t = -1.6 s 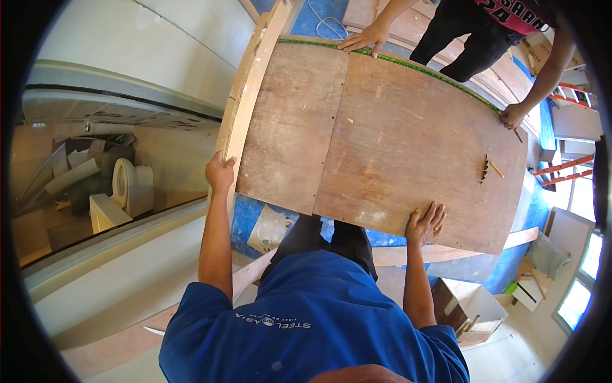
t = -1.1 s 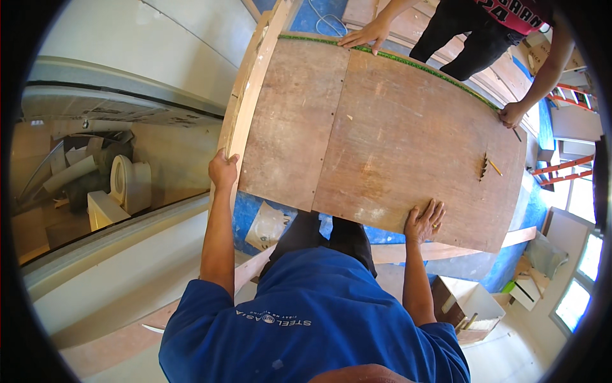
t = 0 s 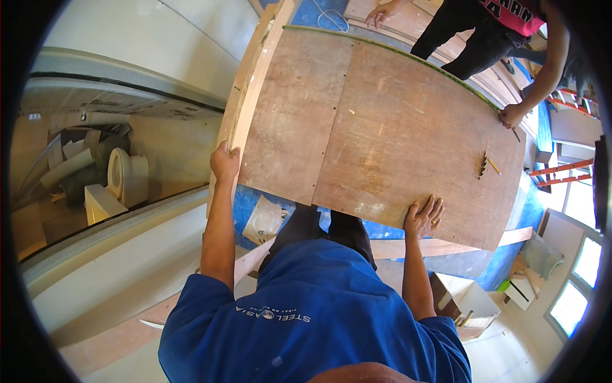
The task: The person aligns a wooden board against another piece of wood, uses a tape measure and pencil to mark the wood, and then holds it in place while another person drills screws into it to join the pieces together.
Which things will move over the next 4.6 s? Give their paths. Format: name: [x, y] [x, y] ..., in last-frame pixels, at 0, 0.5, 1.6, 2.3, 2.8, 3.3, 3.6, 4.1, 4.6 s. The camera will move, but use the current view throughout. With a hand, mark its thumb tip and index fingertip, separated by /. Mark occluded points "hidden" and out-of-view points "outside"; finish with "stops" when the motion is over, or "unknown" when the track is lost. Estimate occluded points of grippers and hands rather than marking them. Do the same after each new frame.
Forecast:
long narrow wooden board: [246, 99] [247, 98] [239, 96] [230, 96] [231, 94] [231, 94] [230, 93] [225, 106] [239, 100]
left hand: [238, 148]/[230, 148] [237, 148]/[229, 144] [229, 146]/[223, 143] [221, 150]/[218, 147] [221, 151]/[217, 146] [222, 149]/[218, 145] [221, 151]/[218, 146] [224, 151]/[218, 150] [232, 150]/[222, 146]

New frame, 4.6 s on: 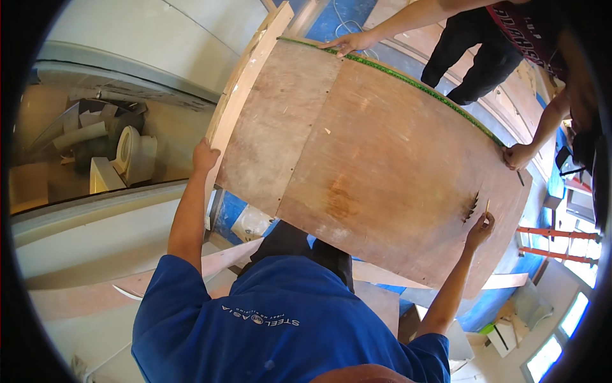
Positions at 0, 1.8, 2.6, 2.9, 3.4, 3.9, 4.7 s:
yellow pencil: [487, 211] [471, 218] [301, 44] [299, 39] [287, 40] [283, 44] [288, 45]
right hand: [485, 214]/[487, 213] [468, 215]/[471, 214] [293, 47]/[299, 47] [291, 42]/[297, 42] [283, 42]/[289, 41] [280, 47]/[283, 45] [286, 52]/[290, 47]

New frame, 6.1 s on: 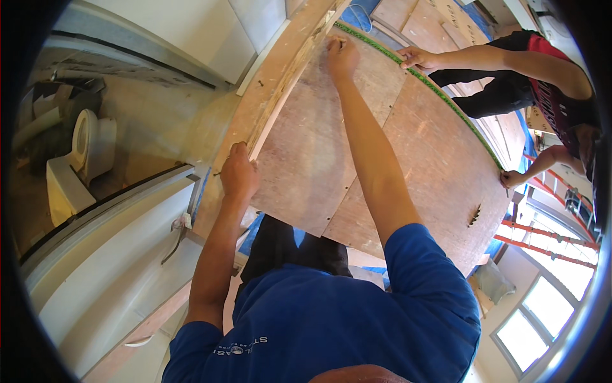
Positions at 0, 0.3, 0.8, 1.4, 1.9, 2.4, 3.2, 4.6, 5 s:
yellow pencil: [339, 44] [340, 53] [344, 32] [349, 23] [348, 35] [341, 213] [348, 288] [329, 291] [325, 286]
long narrow wooden board: [275, 96] [275, 96] [276, 96] [276, 96] [276, 99] [276, 100] [249, 115] [249, 138] [259, 118]
left hand: [253, 162]/[245, 149] [253, 162]/[245, 149] [254, 162]/[245, 147] [253, 162]/[244, 148] [253, 162]/[245, 149] [256, 161]/[247, 143] [240, 145]/[232, 126] [244, 156]/[240, 137] [242, 153]/[238, 129]
right hand: [334, 39]/[333, 41] [335, 48]/[333, 50] [341, 30]/[339, 30] [345, 23]/[344, 22] [345, 32]/[343, 33] [342, 216]/[338, 214] [349, 289]/[346, 285] [332, 289]/[328, 287] [329, 285]/[323, 284]

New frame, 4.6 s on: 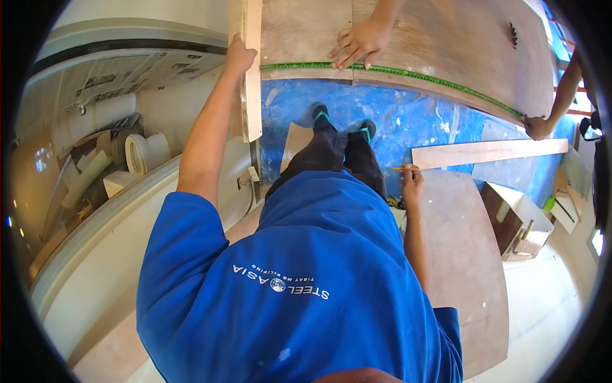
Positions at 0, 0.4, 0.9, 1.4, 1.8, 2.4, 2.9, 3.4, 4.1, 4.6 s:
yellow pencil: [404, 169] [398, 164] [399, 167] [400, 169] [401, 167] [400, 164] [391, 149] [383, 143] [386, 154] [389, 157]
long narrow wooden board: [251, 34] [253, 19] [252, 15] [252, 27] [252, 31] [251, 31] [256, 32] [249, 15] [248, 15] [244, 16]
right hand: [407, 165]/[403, 166] [401, 159]/[396, 163] [402, 164]/[397, 166] [404, 166]/[399, 168] [405, 164]/[400, 166] [403, 160]/[398, 162] [391, 147]/[388, 148] [382, 143]/[378, 145] [386, 153]/[383, 154] [388, 157]/[384, 159]

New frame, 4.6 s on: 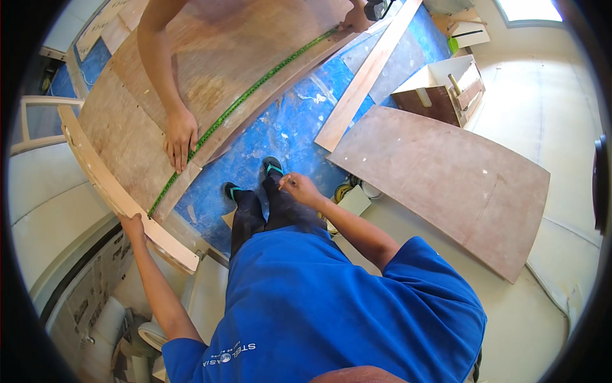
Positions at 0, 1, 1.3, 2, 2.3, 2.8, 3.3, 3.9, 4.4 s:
yellow pencil: [284, 182] [299, 183] [313, 185] [318, 196] [320, 194] [340, 188] [318, 166] [326, 176] [318, 169]
long narrow wooden board: [113, 193] [107, 195] [105, 198] [103, 200] [106, 198] [125, 202] [127, 200] [128, 199] [117, 188]
left hand: [137, 213]/[122, 209] [134, 221]/[119, 212] [131, 226]/[116, 216] [130, 231]/[117, 219] [132, 226]/[118, 215] [140, 211]/[126, 207] [137, 207]/[128, 205] stops
right hand: [283, 183]/[283, 186] [298, 178]/[298, 181] [315, 182]/[314, 185] [320, 192]/[318, 195] [322, 190]/[320, 193] [337, 181]/[336, 184] [316, 162]/[316, 164] [323, 169]/[324, 174] [315, 167]/[318, 171]

